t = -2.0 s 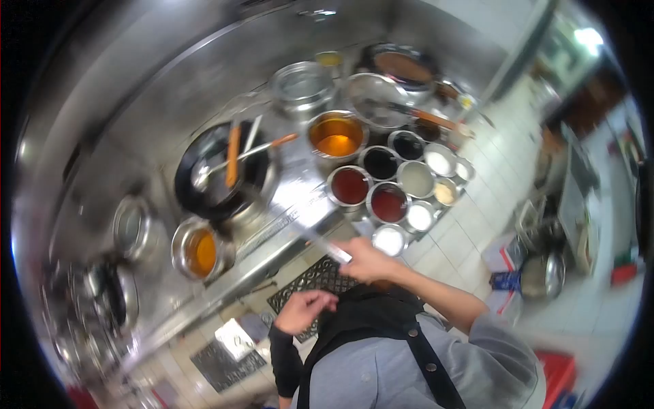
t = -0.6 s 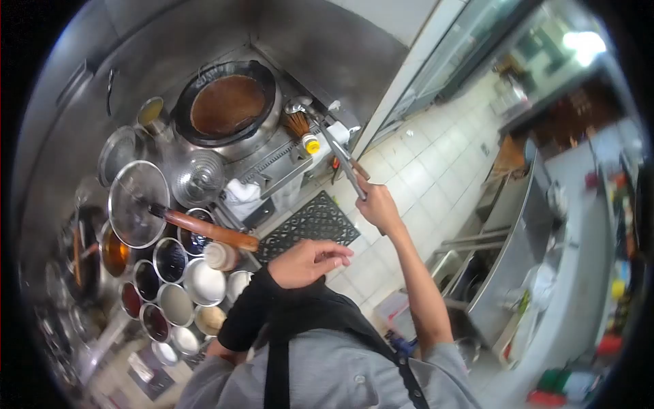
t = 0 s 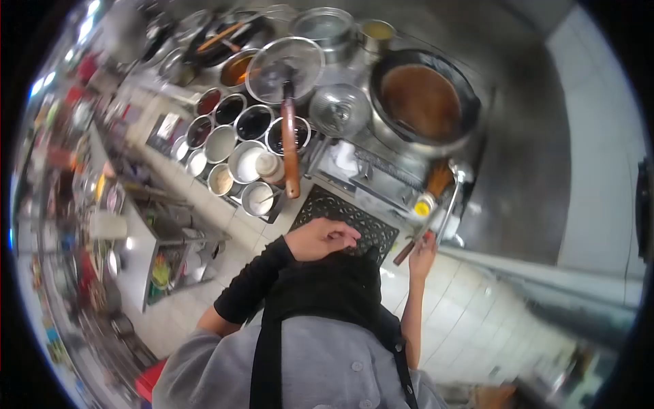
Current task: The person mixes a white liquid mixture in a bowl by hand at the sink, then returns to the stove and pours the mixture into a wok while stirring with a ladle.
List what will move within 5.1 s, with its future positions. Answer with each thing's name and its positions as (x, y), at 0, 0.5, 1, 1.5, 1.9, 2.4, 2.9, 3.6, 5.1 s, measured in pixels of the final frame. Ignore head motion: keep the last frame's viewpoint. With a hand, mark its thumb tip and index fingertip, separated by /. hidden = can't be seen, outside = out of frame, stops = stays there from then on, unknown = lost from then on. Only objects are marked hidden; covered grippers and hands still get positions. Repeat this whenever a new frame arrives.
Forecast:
steel bowl of white mixture: (247, 162) (247, 162) (247, 162) (232, 155) (213, 139) (210, 110) (284, 6) (320, 15) (335, 13)
left hand: (348, 242)/(357, 236) (236, 199)/(243, 197) (236, 175)/(232, 181) (218, 167)/(212, 171) (198, 155)/(194, 158) (191, 122)/(188, 126) outside (327, 8)/(327, 8) (325, 12)/(326, 11)
right hand: (423, 242)/(434, 232) (394, 186)/(392, 178) (328, 194)/(327, 187) (325, 175)/(326, 170) (300, 143)/(300, 138) (296, 138)/(294, 132) (342, 151)/(342, 145) (345, 174)/(348, 168) (355, 185)/(357, 181)

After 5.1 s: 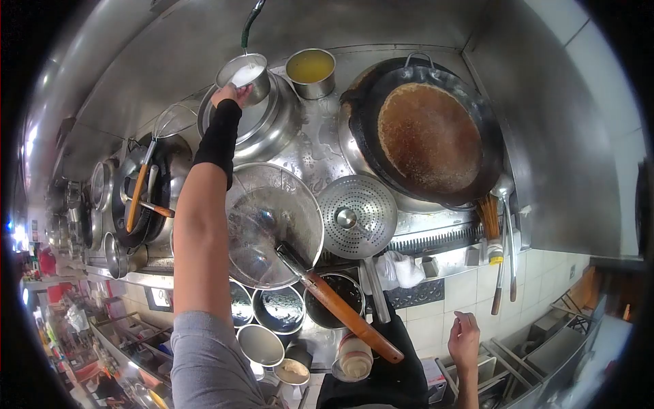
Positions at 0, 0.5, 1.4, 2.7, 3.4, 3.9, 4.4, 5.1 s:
steel bowl of white mixture: (245, 78) (248, 84) (177, 125) (151, 144) (247, 77) (240, 93) (484, 221) (522, 344)
left hand: (235, 88)/(234, 85) (235, 88)/(235, 83) (156, 143)/(154, 146) (129, 172)/(126, 176) (234, 80)/(234, 76) (215, 91)/(217, 96) (467, 273)/(459, 286) (517, 383)/(516, 385)
right hand: (460, 322)/(458, 316) (460, 322)/(458, 315) (430, 288)/(424, 279) (277, 108)/(270, 102) (449, 259)/(443, 249) (466, 301)/(485, 270) (545, 398)/(566, 383) (546, 401)/(560, 391)

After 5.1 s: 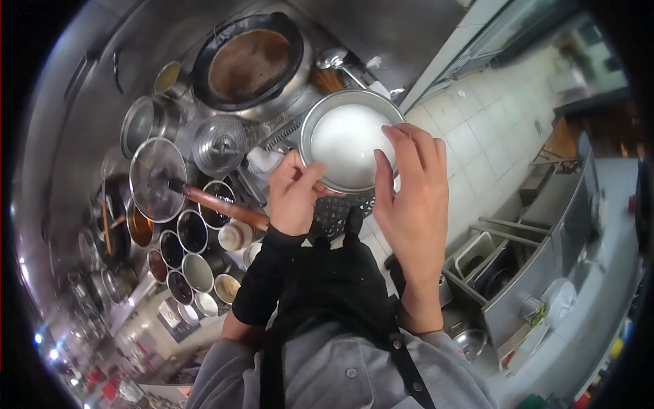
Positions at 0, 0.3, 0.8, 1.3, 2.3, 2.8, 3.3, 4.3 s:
steel bowl of white mixture: (350, 141) (319, 160) (306, 185) (413, 232) (532, 286) (549, 278) stops
left hand: (319, 166)/(315, 167) (290, 185)/(281, 196) (270, 209)/(263, 220) (392, 240)/(381, 241) (545, 274)/(542, 274) (572, 224)/(570, 227) (592, 219)/(589, 219) (585, 256)/(583, 257)
right hand: (383, 164)/(391, 134) (314, 182)/(318, 141) (284, 206)/(281, 166) (402, 246)/(419, 227) (537, 280)/(543, 285) (559, 270)/(559, 283) (560, 270)/(559, 285) (553, 271)/(552, 286)

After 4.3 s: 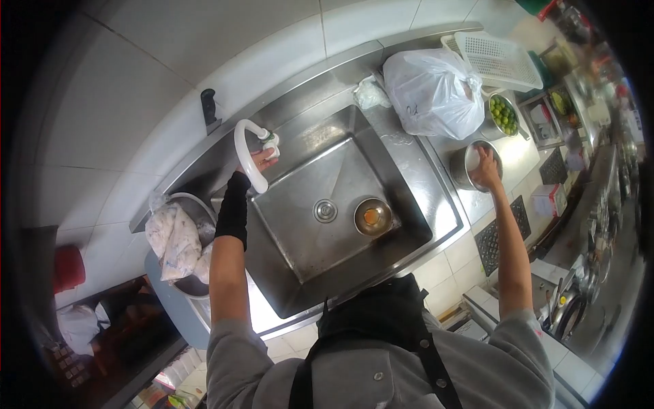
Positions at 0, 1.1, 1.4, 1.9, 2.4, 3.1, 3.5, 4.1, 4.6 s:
steel bowl of white mixture: (478, 166) (478, 166) (478, 166) (478, 166) (478, 166) (494, 170) (514, 162) (528, 144) (531, 133)
small steel bowl with orange contents: (373, 217) (373, 217) (373, 217) (373, 217) (373, 217) (373, 217) (373, 217) (394, 211) (549, 182)
left hand: (270, 150)/(272, 150) (299, 219)/(294, 218) (326, 231)/(322, 229) (278, 209)/(278, 204) (276, 145)/(278, 146) (295, 218)/(296, 217) (357, 237)/(354, 232) (373, 236)/(370, 233) (540, 206)/(535, 196)
right hand: (471, 172)/(477, 146) (467, 173)/(475, 145) (466, 174)/(477, 147) (468, 171)/(474, 146) (467, 174)/(474, 147) (486, 170)/(493, 153) (510, 160)/(514, 149) (522, 149)/(522, 135) (528, 141)/(525, 133)

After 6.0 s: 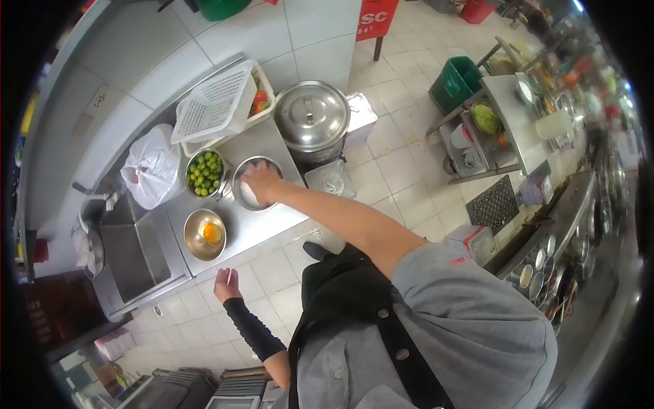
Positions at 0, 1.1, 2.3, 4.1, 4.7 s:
small steel bowl with orange contents: (205, 234) (205, 234) (205, 234) (321, 118) (321, 100)
large steel pot lid: (312, 116) (314, 110) (179, 125) (183, 115) (183, 115)
left hand: (220, 273)/(221, 270) (313, 105)/(305, 109) (162, 106)/(167, 107) (307, 143)/(302, 137) (320, 101)/(314, 93)
right hand: (264, 198)/(249, 181) (261, 188)/(259, 184) (264, 196)/(255, 185) (261, 181)/(261, 173) (250, 190)/(245, 185)

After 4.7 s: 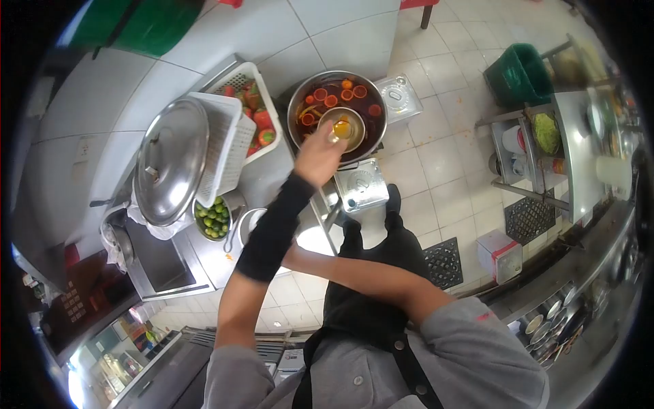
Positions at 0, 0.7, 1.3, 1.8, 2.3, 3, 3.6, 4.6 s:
steel bowl of white mixture: (255, 227) (255, 227) (255, 227) (255, 227) (255, 227) (273, 231) (332, 260) (488, 393)
small steel bowl with orange contents: (342, 130) (325, 130) hidden hidden hidden hidden hidden hidden
large steel pot lid: (171, 161) (174, 158) (342, 174) (354, 120) (341, 115) (339, 124) (339, 124) hidden
left hand: (339, 142)/(331, 123) (149, 149)/(146, 154) (299, 143)/(295, 132) (357, 107)/(354, 111) (350, 114)/(342, 107) (255, 263)/(252, 260) (308, 292)/(296, 287) (490, 401)/(495, 400)
right hand: (259, 243)/(254, 234) (271, 241)/(268, 232) (269, 244)/(271, 235) (266, 249)/(265, 238) (264, 251)/(262, 239) (261, 258)/(254, 233) (324, 275)/(322, 263) (487, 397)/(494, 400)

